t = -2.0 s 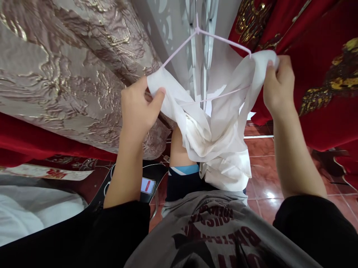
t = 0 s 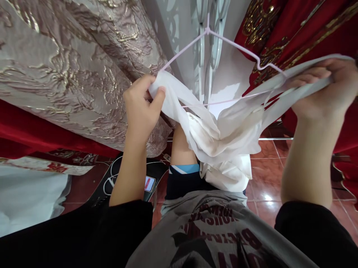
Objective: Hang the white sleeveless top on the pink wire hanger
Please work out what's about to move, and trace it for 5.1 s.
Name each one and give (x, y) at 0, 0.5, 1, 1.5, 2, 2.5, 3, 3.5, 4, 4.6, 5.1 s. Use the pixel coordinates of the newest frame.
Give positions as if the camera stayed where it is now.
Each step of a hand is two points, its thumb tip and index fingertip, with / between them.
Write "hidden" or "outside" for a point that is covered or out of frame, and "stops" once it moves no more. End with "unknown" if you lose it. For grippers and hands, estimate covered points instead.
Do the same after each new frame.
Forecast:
white sleeveless top: (219, 140) (212, 140) (210, 142) (211, 142) (209, 144) (213, 149) (222, 148) (219, 148) (221, 150) (213, 145) (214, 143)
pink wire hanger: (211, 71) (220, 66) (224, 72) (219, 72) (217, 75) (206, 78) (187, 78) (197, 77) (210, 78) (216, 76) (215, 73)
left hand: (161, 90)/(161, 90) (183, 96)/(169, 89) (178, 98)/(161, 87) (171, 95)/(159, 87) (138, 99)/(136, 88) (177, 112)/(180, 108) (159, 104)/(163, 115) (173, 107)/(177, 118) (180, 107)/(183, 118) (138, 115)/(125, 102) (166, 89)/(171, 85)
right hand: (315, 68)/(320, 75) (219, 104)/(220, 104) (218, 108)/(224, 113) (216, 110)/(220, 115) (218, 110)/(221, 113) (211, 117)/(212, 123) (275, 94)/(280, 103) (233, 112)/(234, 86) (224, 131)/(215, 120) (213, 113)/(207, 110) (220, 120)/(211, 110)

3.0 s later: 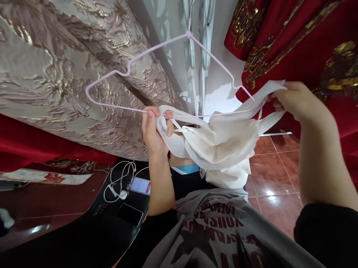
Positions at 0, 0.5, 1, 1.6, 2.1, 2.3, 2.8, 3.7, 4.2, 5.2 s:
white sleeveless top: (218, 145) (215, 145) (217, 147) (210, 144) (211, 141) (212, 139) (209, 137) (211, 141) (207, 142) (207, 141)
pink wire hanger: (179, 80) (189, 79) (201, 79) (207, 76) (206, 74) (204, 72) (199, 71) (203, 75) (213, 73) (208, 76)
left hand: (153, 107)/(158, 117) (167, 109)/(172, 120) (174, 109)/(178, 119) (134, 119)/(121, 108) (160, 92)/(164, 87) (169, 91)/(162, 90) (156, 98)/(143, 74) (157, 90)/(155, 88) unknown
right hand: (266, 90)/(271, 98) (226, 110)/(224, 85) (217, 128)/(209, 119) (207, 112)/(202, 110) (214, 118)/(205, 109) (259, 95)/(278, 82) (240, 89)/(252, 84) (278, 61)/(293, 71) (245, 103)/(256, 85) (216, 106)/(223, 107)

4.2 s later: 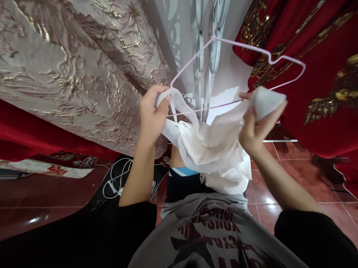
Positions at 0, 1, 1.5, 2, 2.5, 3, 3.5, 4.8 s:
white sleeveless top: (210, 145) (210, 144) (206, 146) (207, 145) (213, 144) (215, 140) (213, 143) (211, 147)
pink wire hanger: (221, 77) (216, 80) (219, 79) (216, 80) (202, 79) (204, 80) (206, 76) (212, 80)
right hand: (252, 108)/(264, 91) (221, 110)/(228, 111) (220, 110)/(227, 111) (218, 112)/(224, 113) (274, 100)/(276, 95) (238, 103)/(242, 78) (207, 110)/(202, 100) (207, 111)/(210, 120)

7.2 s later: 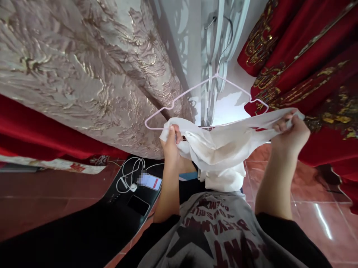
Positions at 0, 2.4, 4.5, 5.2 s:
pink wire hanger: (210, 106) (218, 102) (219, 102) (223, 100)
left hand: (172, 121)/(178, 133) (181, 108)/(174, 123) (183, 111)/(174, 126) (186, 111)/(175, 125)

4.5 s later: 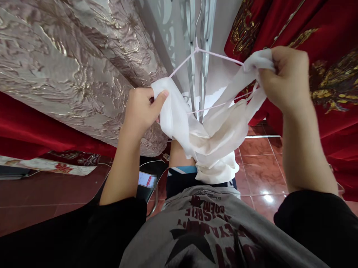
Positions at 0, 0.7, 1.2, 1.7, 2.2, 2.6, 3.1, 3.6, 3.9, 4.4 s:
white sleeveless top: (210, 138) (211, 135) (214, 134) (212, 135) (213, 135) (205, 133) (205, 138) (202, 140) stops
pink wire hanger: (202, 84) (206, 82) (211, 82) (207, 83) (208, 83) (199, 84) (200, 81) (206, 85) stops
left hand: (167, 94)/(158, 111) (170, 95)/(159, 110) (170, 97)/(161, 111) (167, 93)/(155, 109) (168, 95)/(155, 111) (165, 89)/(157, 101) (170, 93)/(165, 90) (184, 130)/(165, 125) (180, 122)/(176, 121) (185, 120)/(180, 115)

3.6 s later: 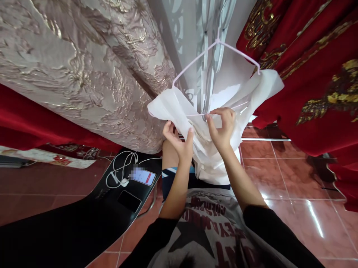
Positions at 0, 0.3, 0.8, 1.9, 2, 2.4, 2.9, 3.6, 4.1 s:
white sleeveless top: (208, 141) (207, 143) (207, 142) (208, 143) (208, 144) (207, 147) (217, 145) (220, 144) (221, 142)
left hand: (190, 130)/(170, 123) (185, 121)/(180, 120) (192, 119)/(187, 113) (159, 100)/(161, 99) (136, 109)/(139, 107) (168, 120)/(169, 114) (176, 116)/(176, 118) (174, 116)/(174, 120) (172, 116)/(172, 120)
right hand: (209, 115)/(211, 116) (208, 114)/(209, 116) (209, 113)/(210, 115) (210, 114)/(213, 117) (210, 114)/(213, 116) (207, 115)/(208, 116) (254, 104)/(258, 96) (262, 92)/(256, 96) (320, 72)/(313, 69)

